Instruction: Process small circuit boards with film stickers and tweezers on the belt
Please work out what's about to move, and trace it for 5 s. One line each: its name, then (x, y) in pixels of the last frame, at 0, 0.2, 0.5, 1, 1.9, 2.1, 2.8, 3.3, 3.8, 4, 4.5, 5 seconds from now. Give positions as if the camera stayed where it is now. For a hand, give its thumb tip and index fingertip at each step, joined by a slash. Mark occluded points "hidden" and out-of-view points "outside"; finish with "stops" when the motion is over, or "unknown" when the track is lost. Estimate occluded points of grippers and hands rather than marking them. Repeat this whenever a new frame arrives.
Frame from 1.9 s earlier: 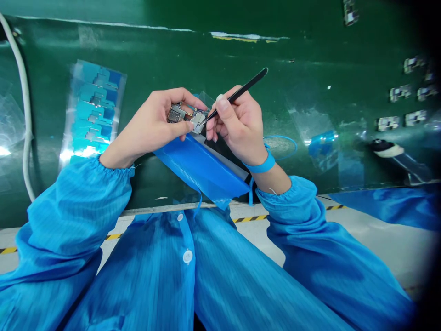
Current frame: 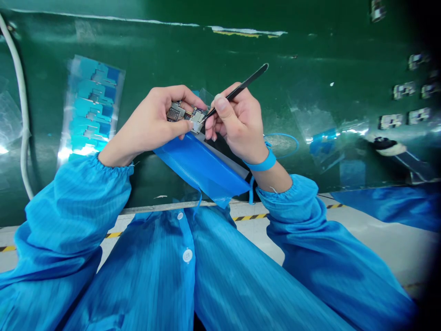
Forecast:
black tweezers: (234, 94) (233, 94) (233, 94) (234, 93) (256, 83) (268, 77) (249, 85) (242, 90) (242, 90) (244, 89) (244, 90) (265, 79)
small shielded circuit board: (187, 116) (187, 116) (187, 116) (187, 116) (188, 110) (186, 106) (187, 106) stops
left hand: (205, 127)/(207, 113) (204, 128)/(207, 112) (204, 127)/(207, 113) (204, 128)/(207, 112) (207, 122)/(208, 103) (212, 119)/(207, 99) (213, 124)/(205, 99) (205, 118)/(209, 103) (206, 122)/(210, 104) (207, 123)/(209, 104) (209, 128)/(207, 105) (206, 122)/(210, 102)
right hand: (217, 96)/(207, 105) (218, 95)/(206, 105) (216, 97)/(205, 104) (216, 97)/(206, 103) (246, 76)/(231, 92) (259, 71)/(238, 88) (235, 78)/(227, 97) (226, 86)/(219, 101) (226, 87)/(218, 100) (225, 87)/(218, 100) (225, 89)/(219, 100) (252, 72)/(234, 87)

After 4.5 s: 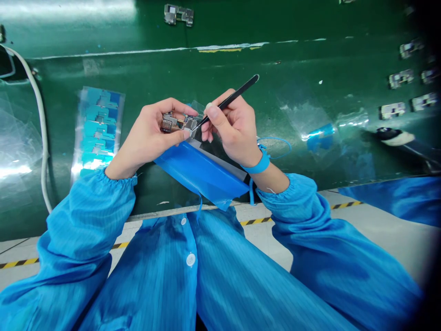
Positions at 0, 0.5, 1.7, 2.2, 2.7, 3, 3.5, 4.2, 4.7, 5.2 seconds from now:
black tweezers: (226, 102) (243, 92) (226, 102) (223, 103) (228, 102) (231, 98) outside (230, 72) (229, 91) (221, 96)
small shielded circuit board: (181, 123) (180, 123) (179, 125) (181, 127) (180, 125) (178, 123) (170, 116) (163, 103) (165, 103) (168, 108)
small shielded circuit board: (178, 15) (178, 15) (178, 15) (178, 15) (178, 15) (178, 15) (228, 7) (242, 71) stops
left hand: (200, 137)/(197, 117) (196, 133)/(198, 115) (191, 137)/(197, 117) (195, 139)/(199, 121) (195, 137)/(198, 119) (191, 135)/(196, 115) (187, 123)/(184, 107) (176, 99)/(172, 91) (182, 103)/(173, 88) (186, 111)/(179, 94)
right hand: (207, 104)/(208, 112) (228, 89)/(219, 100) (214, 101)/(209, 113) (208, 109)/(204, 116) (212, 106)/(208, 110) (222, 97)/(214, 108) (228, 19)/(239, 3) (222, 63)/(206, 91) (205, 91)/(204, 98) (197, 97)/(200, 105)

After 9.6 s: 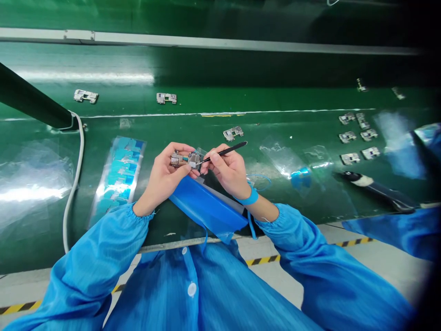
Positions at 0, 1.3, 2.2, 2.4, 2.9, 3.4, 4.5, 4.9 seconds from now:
black tweezers: (222, 153) (224, 153) (239, 149) (235, 146) (205, 152) (239, 78) (214, 153) (215, 155)
small shielded circuit board: (185, 160) (185, 159) (182, 158) (182, 157) (181, 159) (225, 84) (241, 94) (241, 94)
small shielded circuit board: (166, 97) (166, 97) (166, 97) (166, 97) (166, 97) (166, 97) (177, 161) (177, 162)
left hand: (197, 166)/(193, 152) (201, 164)/(192, 151) (205, 164)/(190, 152) (200, 160)/(190, 151) (203, 163)/(190, 152) (172, 145)/(170, 134) (190, 168)/(183, 168) (189, 170)/(181, 169)
right hand: (210, 153)/(208, 158) (210, 154)/(208, 158) (233, 143)/(223, 151) (226, 144)/(214, 148) (193, 158)/(199, 165) (224, 86)/(231, 88) (204, 153)/(201, 158) (200, 156)/(201, 163)

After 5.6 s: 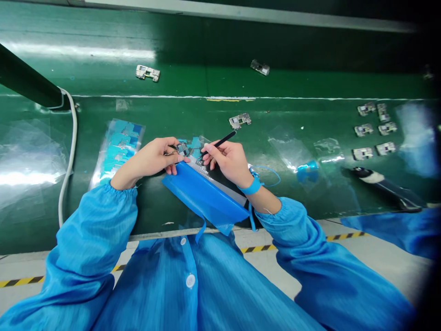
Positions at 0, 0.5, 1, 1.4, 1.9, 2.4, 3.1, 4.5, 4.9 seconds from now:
black tweezers: (217, 144) (222, 146) (225, 144) (224, 144) (225, 144) (225, 144) (227, 144) (265, 66) (214, 61)
small shielded circuit board: (178, 149) (189, 158) (190, 161) (191, 163) (192, 164) (193, 165) (196, 165) (235, 73) (244, 63)
small shielded circuit board: (147, 73) (147, 73) (147, 73) (147, 73) (147, 73) (147, 73) (147, 73) (147, 73) (195, 55)
left hand: (188, 158)/(181, 155) (198, 158)/(206, 155) unknown
right hand: (204, 143)/(202, 153) (214, 144)/(208, 153) (216, 141)/(208, 151) (214, 144)/(205, 152) (214, 141)/(208, 151) (217, 142)/(209, 151) (215, 144)/(210, 150) (239, 71)/(248, 82) (198, 84)/(207, 72)

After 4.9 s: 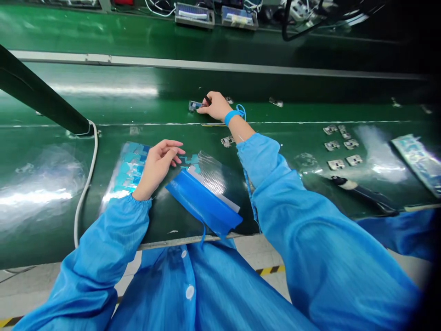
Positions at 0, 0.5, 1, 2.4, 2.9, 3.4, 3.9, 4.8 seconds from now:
black tweezers: (207, 99) (215, 137) (214, 156) (217, 156) (217, 157) (218, 157) (219, 156) (231, 154)
small shielded circuit board: (196, 106) (162, 147) (183, 164) (193, 173) (194, 174) (195, 174) (195, 175) (200, 173)
left hand: (179, 149)/(182, 146) (179, 146)/(178, 142) (186, 171)/(186, 169) (200, 176)/(199, 172) (201, 177)/(199, 173) (199, 177)/(200, 173) (202, 177)/(201, 172) (205, 166)/(199, 166)
right hand: (196, 115)/(202, 106) (205, 139)/(203, 144) (202, 156)/(203, 161) (209, 155)/(206, 163) (211, 156)/(204, 163) (209, 156)/(206, 163) (211, 155)/(206, 162) (221, 151)/(217, 156)

